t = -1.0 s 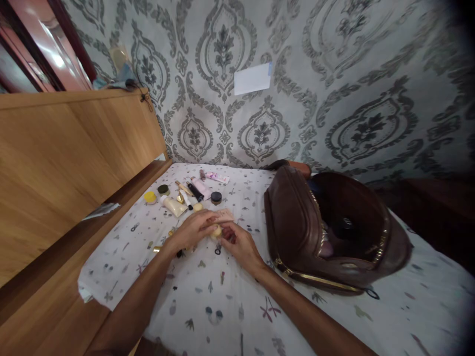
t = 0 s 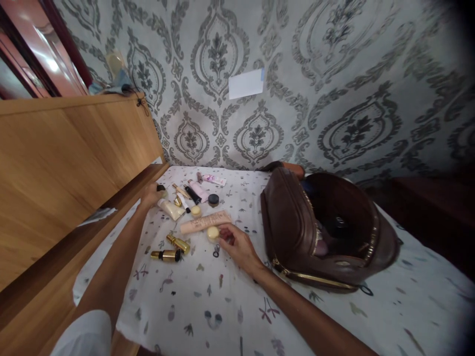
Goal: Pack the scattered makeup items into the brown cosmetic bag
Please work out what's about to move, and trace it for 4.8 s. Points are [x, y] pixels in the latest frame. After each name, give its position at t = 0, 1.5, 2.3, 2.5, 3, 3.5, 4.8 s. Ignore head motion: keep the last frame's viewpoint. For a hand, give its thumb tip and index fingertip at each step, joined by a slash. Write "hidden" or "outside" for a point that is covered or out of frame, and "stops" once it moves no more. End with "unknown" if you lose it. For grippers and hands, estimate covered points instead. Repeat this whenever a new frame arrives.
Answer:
jar with dark green lid: hidden [223, 227] [232, 224] [234, 227] [282, 215] [349, 181] hidden
right hand: [219, 239]/[217, 231] [218, 237]/[222, 224] [232, 226]/[226, 215] [230, 231]/[225, 220] [250, 225]/[249, 200] [324, 190]/[326, 173] [284, 164]/[289, 169]

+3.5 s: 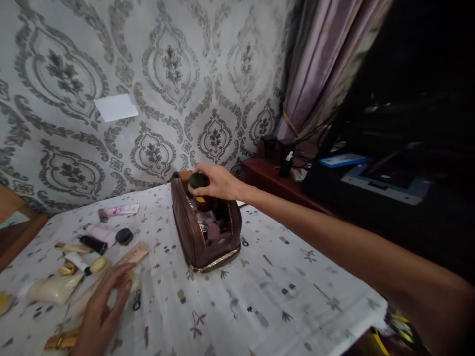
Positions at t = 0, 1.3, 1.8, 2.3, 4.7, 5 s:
jar with dark green lid: [198, 182] hidden hidden hidden hidden [196, 199]
right hand: [194, 191]/[192, 177] [173, 176]/[177, 179] unknown

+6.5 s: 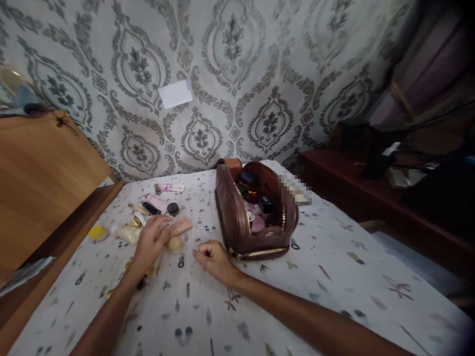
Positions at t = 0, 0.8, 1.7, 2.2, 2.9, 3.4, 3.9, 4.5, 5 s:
jar with bright yellow lid: [97, 233] [97, 233] [97, 233] [97, 233] [135, 233] [168, 233] [195, 241] stops
left hand: [168, 225]/[173, 220] [131, 223]/[136, 219] [175, 211]/[174, 200] [161, 205]/[160, 198] unknown
right hand: [194, 253]/[209, 260] [191, 255]/[209, 262] [190, 255]/[209, 262] [190, 256]/[208, 263] [193, 260]/[211, 266] [192, 255]/[193, 252] [188, 254]/[191, 234] [198, 237]/[197, 246] [195, 246]/[192, 231]

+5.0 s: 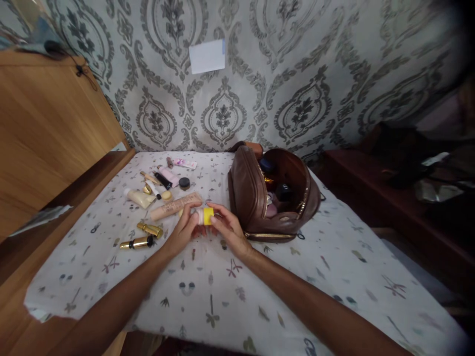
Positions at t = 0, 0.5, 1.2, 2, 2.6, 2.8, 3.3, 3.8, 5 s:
jar with bright yellow lid: [206, 216] [213, 204] [272, 171] hidden hidden hidden hidden [270, 186] [270, 186]
left hand: [198, 212]/[202, 207] [195, 209]/[205, 211] [210, 219]/[212, 217] [213, 221]/[214, 218] [213, 223]/[213, 219] [213, 223]/[214, 219] [213, 222]/[214, 219] [214, 222]/[215, 220] [210, 234]/[215, 235]
right hand: [210, 217]/[206, 205] [216, 215]/[213, 193] [270, 180]/[266, 171] [273, 194]/[269, 182] [274, 189]/[269, 180] [271, 196]/[270, 184] [271, 192]/[269, 181] [288, 197]/[279, 183] [197, 202]/[201, 208]

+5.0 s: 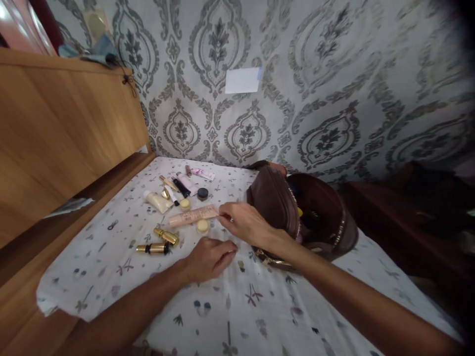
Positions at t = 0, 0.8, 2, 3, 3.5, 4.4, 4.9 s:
small jar with black lid: [203, 194] [203, 194] [204, 191] [222, 216] [220, 222] [317, 166] [298, 184]
left hand: [233, 253]/[237, 255] [221, 233]/[216, 244] [207, 195]/[207, 188] [220, 220]/[215, 206] [214, 212]/[210, 206] [220, 220]/[216, 214] [222, 223]/[220, 218]
right hand: [221, 216]/[224, 223] [218, 231]/[210, 223] [217, 228]/[212, 223] [218, 224]/[227, 214] [214, 229]/[219, 218] [312, 173]/[312, 164] [307, 197]/[301, 188]

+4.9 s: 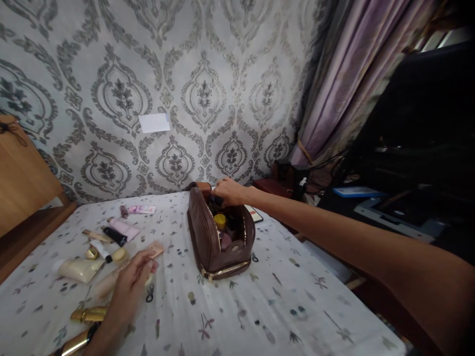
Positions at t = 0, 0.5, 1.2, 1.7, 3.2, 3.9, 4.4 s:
small cream-colored jar: [148, 279] [148, 279] [148, 279] [141, 273] [159, 268] [160, 262] [163, 264]
left hand: [155, 261]/[156, 256] [156, 263]/[158, 258] [138, 255]/[142, 255] [146, 277]/[152, 261] [157, 272]/[162, 257] [161, 272]/[159, 249] [161, 274]/[163, 254]
right hand: [224, 205]/[218, 199] [225, 205]/[220, 203] [164, 279]/[179, 283] [159, 280]/[155, 266] [154, 281]/[155, 265] [161, 270]/[163, 259] [158, 278]/[163, 258]

